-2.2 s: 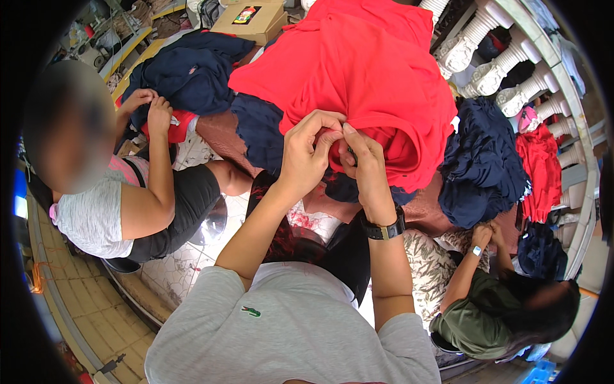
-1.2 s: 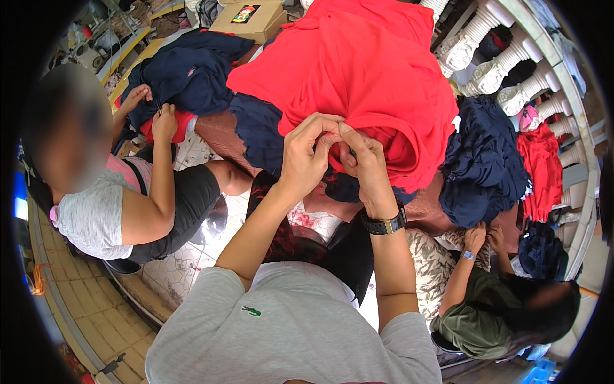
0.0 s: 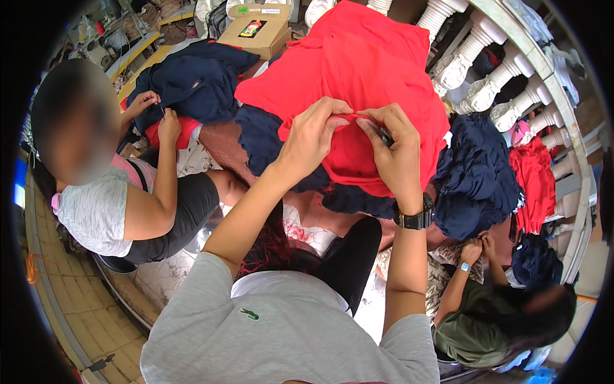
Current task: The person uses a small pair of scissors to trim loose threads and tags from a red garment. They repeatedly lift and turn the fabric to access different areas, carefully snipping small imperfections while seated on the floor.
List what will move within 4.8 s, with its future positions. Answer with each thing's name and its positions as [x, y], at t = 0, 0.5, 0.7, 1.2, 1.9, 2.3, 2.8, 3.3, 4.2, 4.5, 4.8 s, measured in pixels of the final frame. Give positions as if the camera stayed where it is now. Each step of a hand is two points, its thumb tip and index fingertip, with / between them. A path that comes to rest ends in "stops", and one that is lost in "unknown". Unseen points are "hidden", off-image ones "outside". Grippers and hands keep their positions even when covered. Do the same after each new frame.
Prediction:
red T-shirt: [347, 98] [344, 88] [343, 89] [345, 94] [345, 96] [346, 97] [344, 96] [346, 99] [348, 106] [355, 106] [348, 76]
small black thread scissors: [382, 134] [378, 119] [377, 123] [372, 162] [351, 145] [341, 137] [388, 164] [397, 154] [407, 174] [410, 165] [425, 147]
left hand: [340, 118]/[341, 112] [335, 119]/[337, 114] [334, 119]/[333, 118] [330, 114]/[327, 121] [330, 120]/[326, 124] [332, 122]/[329, 126] [316, 159]/[313, 140] [327, 139]/[328, 130] [379, 170]/[390, 149] [335, 52]/[344, 40] outside
right hand: [365, 126]/[366, 116] [359, 108]/[358, 111] [358, 111]/[360, 113] [353, 136]/[350, 141] [345, 131]/[341, 155] [346, 130]/[339, 156] [365, 146]/[374, 132] [366, 142]/[372, 139] [389, 161]/[390, 152] [384, 147]/[403, 134] [352, 110]/[376, 97]

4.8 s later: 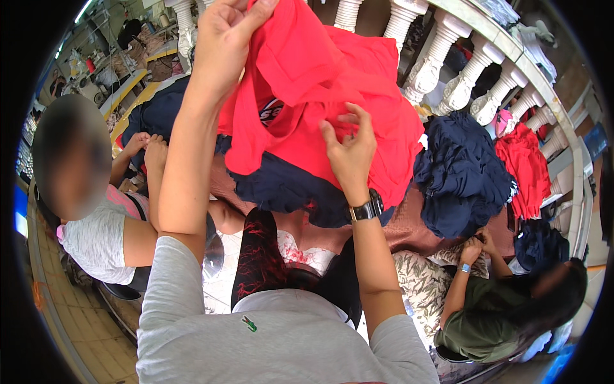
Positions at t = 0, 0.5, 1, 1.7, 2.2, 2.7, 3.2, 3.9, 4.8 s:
red T-shirt: [307, 96] [287, 81] [304, 122] [321, 123] [325, 110] [305, 128] [311, 129] [316, 129] [323, 131]
small black thread scissors: [393, 150] [411, 110] [405, 85] [450, 54] [461, 62] [401, 161] [384, 162] [392, 183] [399, 162]
left hand: outside outside [363, 116]/[355, 102] [321, 82]/[350, 51] [309, 80]/[305, 21] [339, 148]/[346, 132] [351, 151]/[349, 139] [340, 159]/[339, 141] [327, 134]/[325, 139]
right hand: [321, 127]/[342, 111] [387, 99]/[390, 88] [375, 84]/[377, 84] [435, 48]/[433, 41] [444, 55]/[446, 53] [388, 152]/[388, 140] [369, 156]/[373, 139] [373, 171]/[376, 169] [383, 150]/[380, 143]

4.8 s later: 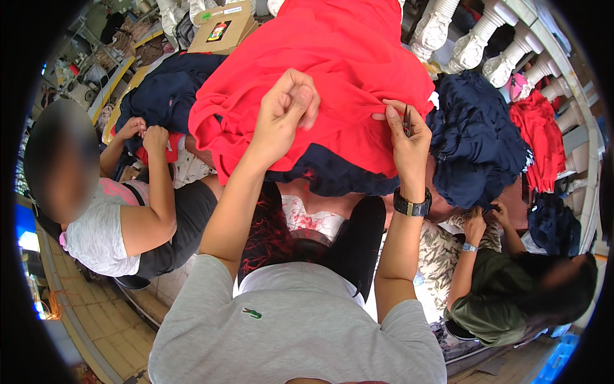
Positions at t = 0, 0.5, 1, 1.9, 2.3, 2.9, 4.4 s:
red T-shirt: [317, 91] [311, 87] [307, 90] [308, 86] [307, 87] [305, 88] [300, 86]
small black thread scissors: [407, 123] [385, 131] [389, 133] [391, 125] [373, 147] [331, 130] [382, 135]
left hand: [317, 94]/[315, 100] [328, 111]/[335, 97] [329, 106]/[328, 106] [322, 109]/[317, 109] [317, 118]/[318, 120] [319, 134]/[317, 129] [301, 110]/[299, 102]
right hand: [387, 110]/[384, 101] [361, 116]/[358, 109] [363, 120]/[365, 111] [364, 112]/[363, 103] [351, 126]/[343, 137] [337, 121]/[331, 151] [355, 116]/[355, 114]

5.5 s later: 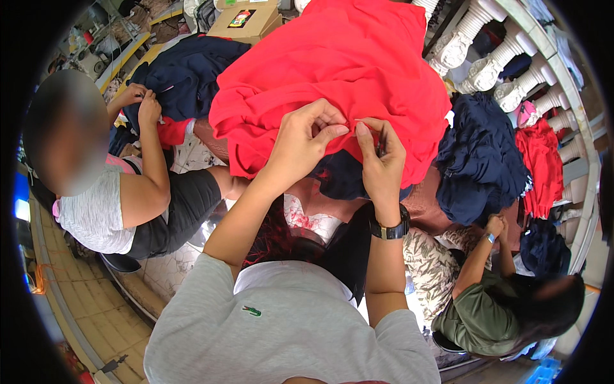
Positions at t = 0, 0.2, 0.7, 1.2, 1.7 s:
small black thread scissors: [381, 146] [392, 147] [392, 152] [396, 154] [392, 164]
left hand: [343, 130]/[337, 118] [339, 126]/[333, 128] [343, 128]/[341, 132] [345, 137]/[342, 122] [330, 134]/[331, 137]
right hand: [361, 125]/[360, 123] [369, 130]/[366, 127] [367, 137]/[364, 133] [364, 141]/[372, 136] [378, 150]/[379, 142]

